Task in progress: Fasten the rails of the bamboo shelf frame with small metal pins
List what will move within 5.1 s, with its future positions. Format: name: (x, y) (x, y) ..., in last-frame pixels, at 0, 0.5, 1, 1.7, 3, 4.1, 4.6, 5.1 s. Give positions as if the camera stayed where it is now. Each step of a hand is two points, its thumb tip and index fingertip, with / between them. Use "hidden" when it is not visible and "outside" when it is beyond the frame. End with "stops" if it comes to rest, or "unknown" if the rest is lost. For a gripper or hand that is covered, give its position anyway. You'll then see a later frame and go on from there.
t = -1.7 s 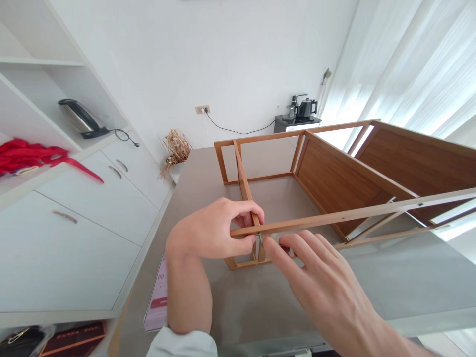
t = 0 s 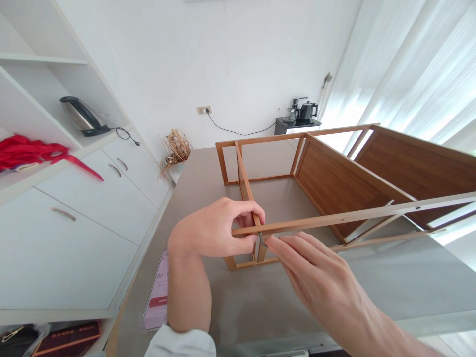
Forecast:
right hand: (287, 256)/(268, 254) (279, 249)/(268, 252) (265, 252)/(257, 254) (285, 250)/(269, 246) (294, 253)/(273, 256) (269, 261)/(257, 258) (285, 248)/(265, 243) (293, 252)/(275, 260)

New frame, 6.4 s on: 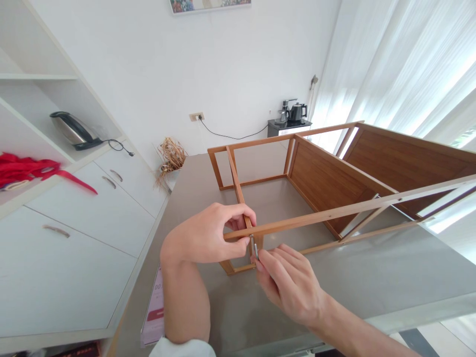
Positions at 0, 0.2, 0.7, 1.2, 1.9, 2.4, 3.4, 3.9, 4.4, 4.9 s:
small silver hex key: (256, 251) (253, 245) (254, 242) (252, 243) (253, 243) (252, 250) (255, 243) stops
right hand: (262, 263)/(254, 265) (267, 256)/(257, 250) (279, 249)/(260, 248) (264, 252)/(261, 269) (256, 253)/(249, 256) (255, 259)/(248, 264) (273, 249)/(261, 255) (285, 252)/(265, 258) (287, 253)/(273, 264) (285, 248)/(273, 261)

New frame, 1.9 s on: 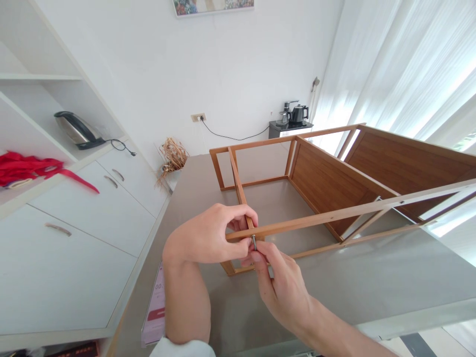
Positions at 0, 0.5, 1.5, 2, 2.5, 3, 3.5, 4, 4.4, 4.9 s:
small silver hex key: (254, 244) (253, 251) (256, 243) (255, 243) (254, 242) (256, 243) (264, 243) (263, 244) (262, 245) (278, 255)
left hand: (248, 243)/(257, 234) (247, 242)/(256, 233) (246, 242)/(255, 233) (247, 244)/(255, 235) (248, 244)/(255, 233) (248, 244)/(255, 235) (247, 244)/(255, 234) (247, 244)/(255, 234) (247, 243)/(258, 230) (250, 241)/(259, 223)
right hand: (257, 254)/(250, 257) (256, 259)/(249, 264) (274, 250)/(262, 256) (286, 253)/(266, 259) (288, 254)/(275, 265) (287, 249)/(275, 262) (304, 242)/(280, 245) (296, 243)/(277, 247) (295, 244)/(278, 249) (316, 256)/(300, 257)

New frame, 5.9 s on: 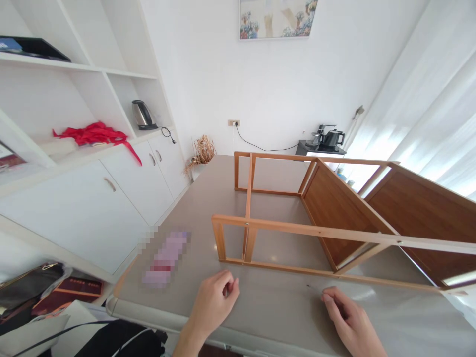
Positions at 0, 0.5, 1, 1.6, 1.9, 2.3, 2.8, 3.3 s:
small silver hex key: (315, 291) (345, 301) (385, 316) (381, 293) (398, 299) (363, 255) hidden hidden
left hand: (233, 280)/(226, 295) (215, 279)/(203, 294) (282, 289)/(275, 307) (360, 297)/(349, 268) (363, 297)/(352, 266) (368, 333)/(378, 325) (331, 311)/(341, 316) (331, 304)/(335, 299)

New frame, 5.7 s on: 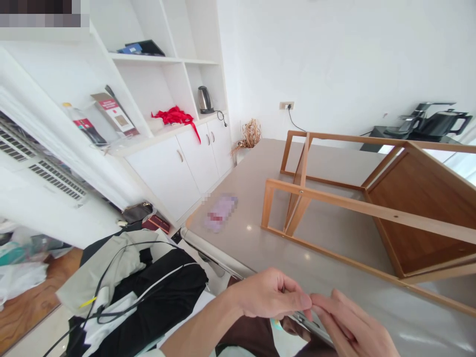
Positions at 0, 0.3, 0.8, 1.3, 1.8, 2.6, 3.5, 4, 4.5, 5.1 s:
left hand: (317, 299)/(310, 323) (317, 296)/(311, 312) (290, 273)/(290, 272) (268, 258)/(268, 258) (234, 187)/(232, 189) (235, 192)/(234, 189) (256, 248)/(260, 255) (286, 247)/(284, 248) (280, 245)/(275, 245) (283, 249)/(281, 248)

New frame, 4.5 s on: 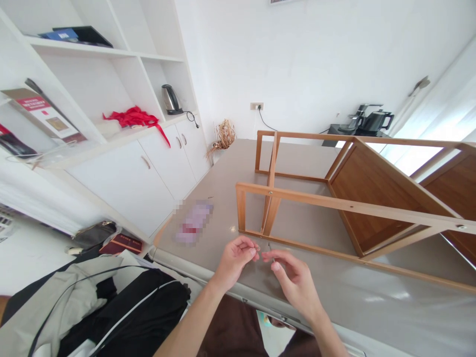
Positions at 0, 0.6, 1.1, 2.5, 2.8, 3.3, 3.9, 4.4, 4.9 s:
small silver hex key: (269, 251) (269, 255) (268, 260) (268, 262) (270, 260) (269, 268) (267, 262) hidden hidden
small metal screw: (257, 249) (263, 252) (262, 255) (263, 258) (265, 257) (265, 264) (264, 254) (262, 247) (263, 240)
left hand: (257, 249)/(253, 249) (260, 252)/(259, 251) (259, 250)/(260, 251) (261, 253)/(262, 255) (263, 255)/(263, 257) (265, 263)/(264, 263) (265, 256)/(260, 253) (263, 248)/(259, 246) (260, 245)/(262, 244)
right hand: (273, 261)/(266, 258) (271, 260)/(268, 259) (269, 263)/(264, 262) (269, 265)/(264, 263) (272, 262)/(267, 267) (271, 276)/(264, 268) (271, 272)/(265, 263) (266, 259)/(261, 250) (268, 256)/(262, 243)

